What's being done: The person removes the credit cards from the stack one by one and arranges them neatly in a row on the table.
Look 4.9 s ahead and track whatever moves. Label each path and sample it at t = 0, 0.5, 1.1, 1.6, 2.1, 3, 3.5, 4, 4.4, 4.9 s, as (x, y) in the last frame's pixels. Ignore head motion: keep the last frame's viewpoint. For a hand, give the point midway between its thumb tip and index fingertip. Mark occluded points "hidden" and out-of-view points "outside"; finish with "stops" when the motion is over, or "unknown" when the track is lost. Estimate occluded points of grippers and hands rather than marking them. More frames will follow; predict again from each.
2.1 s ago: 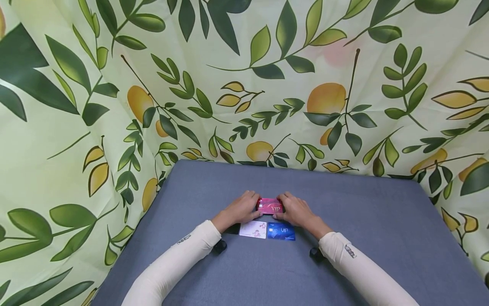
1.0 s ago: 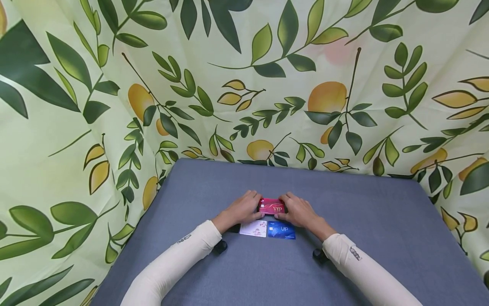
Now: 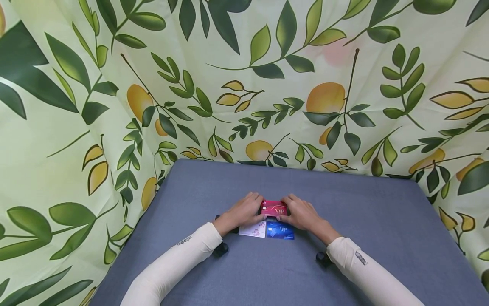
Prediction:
red VIP credit card: (274, 208) (276, 209) (278, 211) (280, 213) (283, 214) (286, 216) (288, 217) (291, 218) (294, 220) (296, 222)
left hand: (267, 210) (269, 212) (271, 213) (273, 215) (275, 216) (279, 217) (282, 218) (285, 220) (287, 222) (289, 224)
right hand: (282, 211) (283, 213) (285, 215) (287, 216) (291, 218) (294, 220) (297, 221) (300, 223) (303, 225) (304, 226)

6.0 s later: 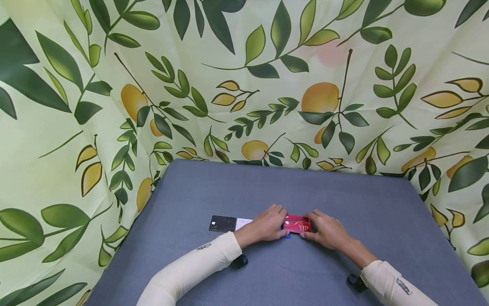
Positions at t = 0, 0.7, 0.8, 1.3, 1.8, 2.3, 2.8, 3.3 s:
red VIP credit card: (297, 224) (300, 224) (300, 225) (302, 226) (303, 227) (305, 228) stops
left hand: (291, 225) (293, 227) (294, 227) (295, 228) (297, 228) (299, 230) stops
right hand: (307, 228) (309, 229) (309, 229) (311, 230) (312, 232) (314, 232) stops

